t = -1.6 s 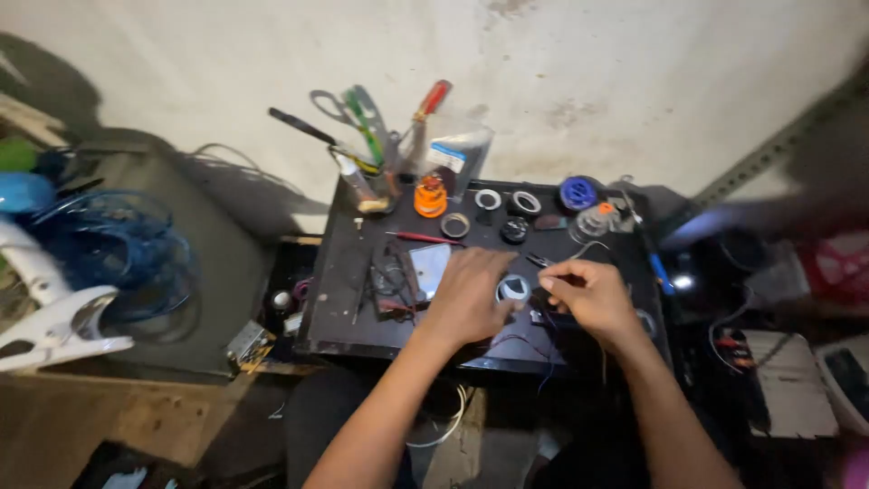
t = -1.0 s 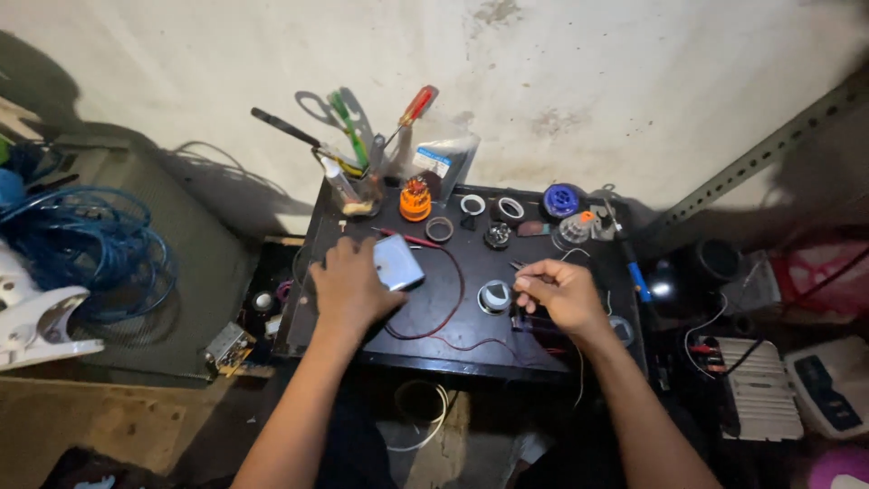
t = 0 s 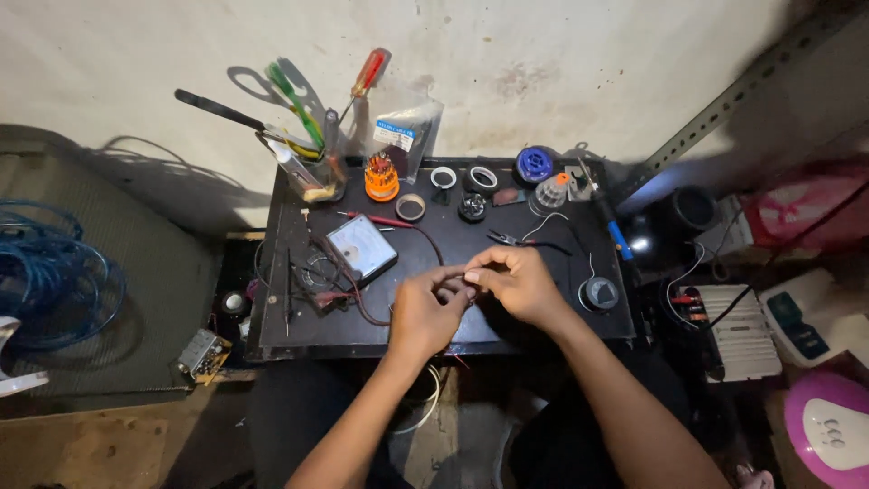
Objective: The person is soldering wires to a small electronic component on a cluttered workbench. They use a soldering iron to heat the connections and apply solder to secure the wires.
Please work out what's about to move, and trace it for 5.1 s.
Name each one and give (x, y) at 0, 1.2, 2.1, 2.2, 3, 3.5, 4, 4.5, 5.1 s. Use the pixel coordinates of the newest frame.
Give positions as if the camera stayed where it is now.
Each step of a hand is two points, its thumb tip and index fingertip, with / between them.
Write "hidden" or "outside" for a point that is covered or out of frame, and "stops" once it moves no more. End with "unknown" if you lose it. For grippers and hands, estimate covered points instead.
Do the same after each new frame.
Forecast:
purple lighter: hidden hidden hidden hidden (516, 294) (523, 269) (506, 296) (509, 298) (500, 298)
thin wire with blue component: (462, 281) (472, 278) (475, 284) stops
right hand: (469, 274)/(464, 267) (482, 263)/(479, 268) (485, 278)/(481, 270) (484, 277)/(481, 274) (516, 307)/(517, 288) (515, 265)/(510, 248) (500, 270)/(495, 307) (497, 270)/(498, 310) (495, 277)/(490, 312)

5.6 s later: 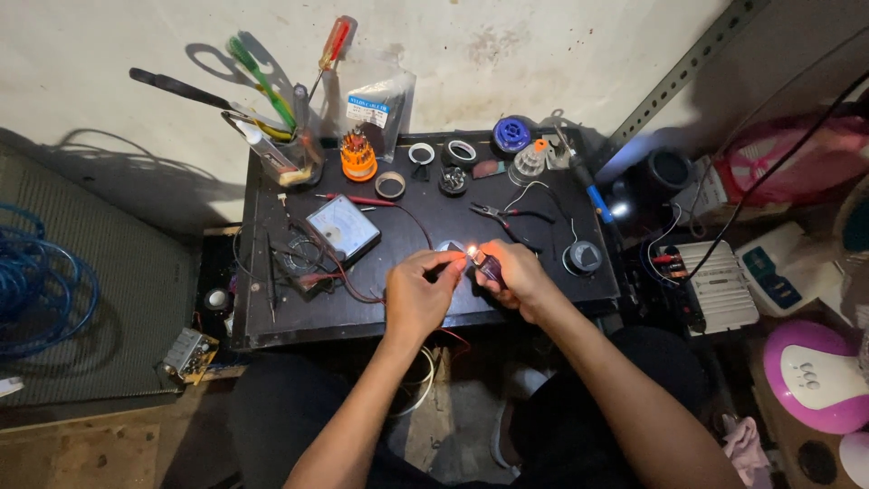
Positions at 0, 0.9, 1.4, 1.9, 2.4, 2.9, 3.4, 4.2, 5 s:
purple lighter: (489, 269) (490, 264) (492, 244) (495, 255) (497, 255) (515, 239) (488, 267) (505, 246) (484, 255)
right hand: (480, 249)/(479, 283) (475, 265)/(469, 256) (483, 246)/(482, 239) (475, 261)/(465, 246) (479, 257)/(471, 251) (487, 238)/(493, 255) (472, 246)/(478, 276) (484, 249)/(474, 234) (473, 255)/(471, 248)

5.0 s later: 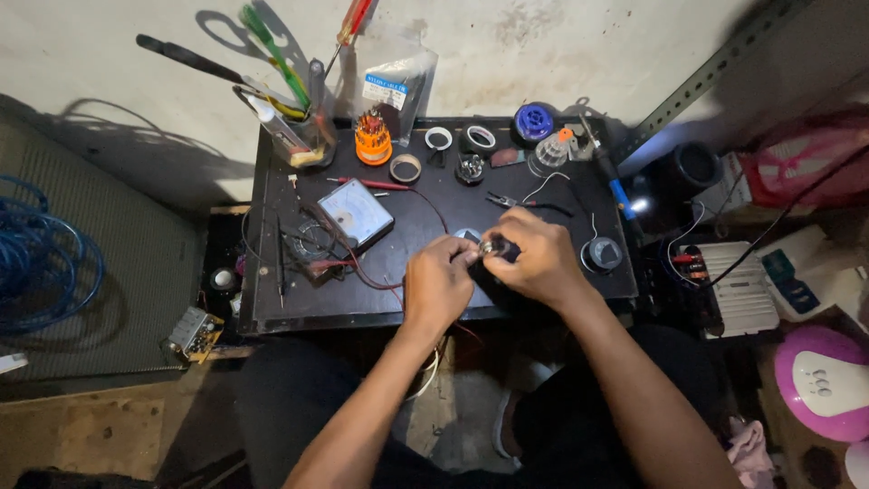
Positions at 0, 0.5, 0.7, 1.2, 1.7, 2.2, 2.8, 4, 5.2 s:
purple lighter: (501, 249) (535, 225) (534, 232) (502, 265) (501, 262) (500, 259) (531, 236) (525, 251) (529, 244)
right hand: (489, 248)/(488, 241) (503, 229)/(508, 218) (502, 239)/(515, 248) (489, 236)/(491, 270) (504, 216)/(501, 239) (486, 254)/(485, 253) (513, 240)/(514, 236) (511, 262)/(508, 257) (504, 248)/(501, 244)

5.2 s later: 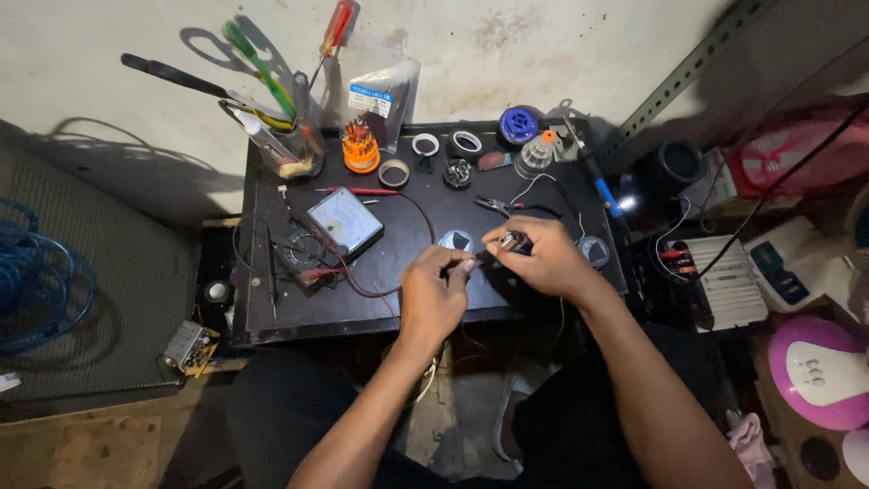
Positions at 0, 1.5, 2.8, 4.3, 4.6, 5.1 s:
purple lighter: (516, 243) (522, 248) (529, 235) (501, 260) (499, 263) (532, 231)
right hand: (492, 248)/(489, 244) (494, 263)/(493, 254) (503, 242)/(506, 240) (484, 259)/(475, 244) (481, 263)/(479, 260) (511, 237)/(511, 233)

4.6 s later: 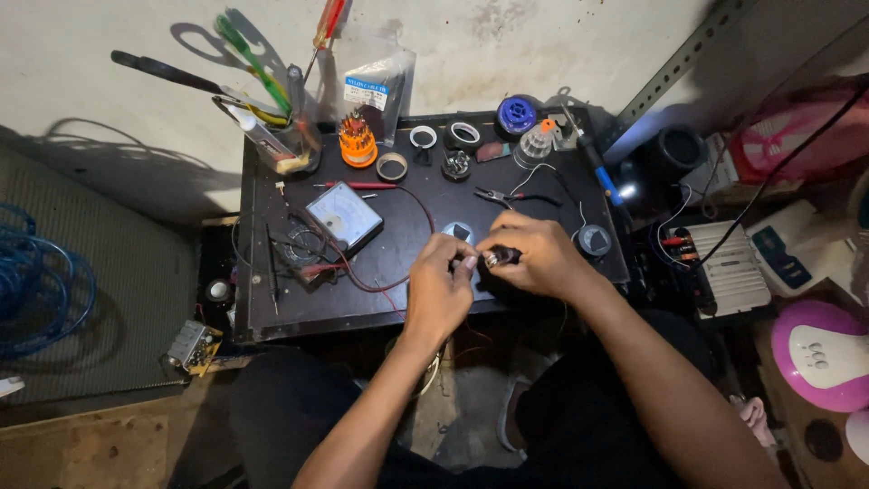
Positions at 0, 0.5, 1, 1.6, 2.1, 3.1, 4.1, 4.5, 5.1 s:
small round speaker: (456, 235) (456, 235) (456, 235) (456, 235) (456, 235) (456, 235) (461, 226) (461, 168) (434, 147)
purple lighter: (500, 255) (529, 224) (517, 233) (512, 230) (531, 228) (531, 228) (531, 228) (531, 228) hidden
thin wire with blue component: (477, 255) (469, 259) (474, 256) (464, 284) (465, 282) (465, 279) (481, 255) (487, 194) (458, 165)
left hand: (471, 257)/(474, 259) (465, 259)/(470, 261) (468, 259)/(470, 259) (457, 265)/(459, 266) (457, 267)/(458, 265) (457, 258)/(455, 259) (476, 245)/(471, 199) (450, 152)/(475, 145) (401, 129)/(451, 135)
right hand: (481, 257)/(480, 253) (511, 229)/(512, 226) (503, 244)/(505, 229) (501, 238)/(506, 218) (469, 251)/(467, 253) (472, 266)/(468, 246) (481, 231)/(479, 215) (481, 170)/(483, 151) (454, 165)/(455, 162)

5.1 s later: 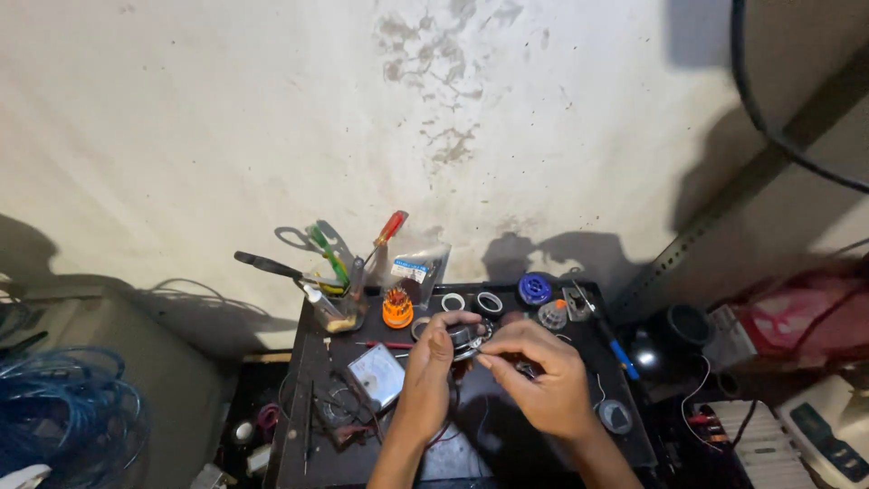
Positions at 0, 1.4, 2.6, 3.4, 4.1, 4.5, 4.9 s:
small round speaker: (464, 338) (464, 345) (471, 352) (469, 355) (470, 355) (469, 351) (466, 348)
thin wire with blue component: (485, 356) (525, 385) (530, 377) (525, 382) (523, 382) (533, 383) (498, 370)
left hand: (439, 329)/(478, 322) (470, 362)/(486, 335) (470, 370)/(492, 339) (480, 378)/(488, 346) (483, 376)/(488, 347) (483, 371)/(486, 341) (479, 368)/(483, 336)
right hand: (481, 355)/(482, 353) (484, 372)/(479, 362) (490, 361)/(487, 353) stops

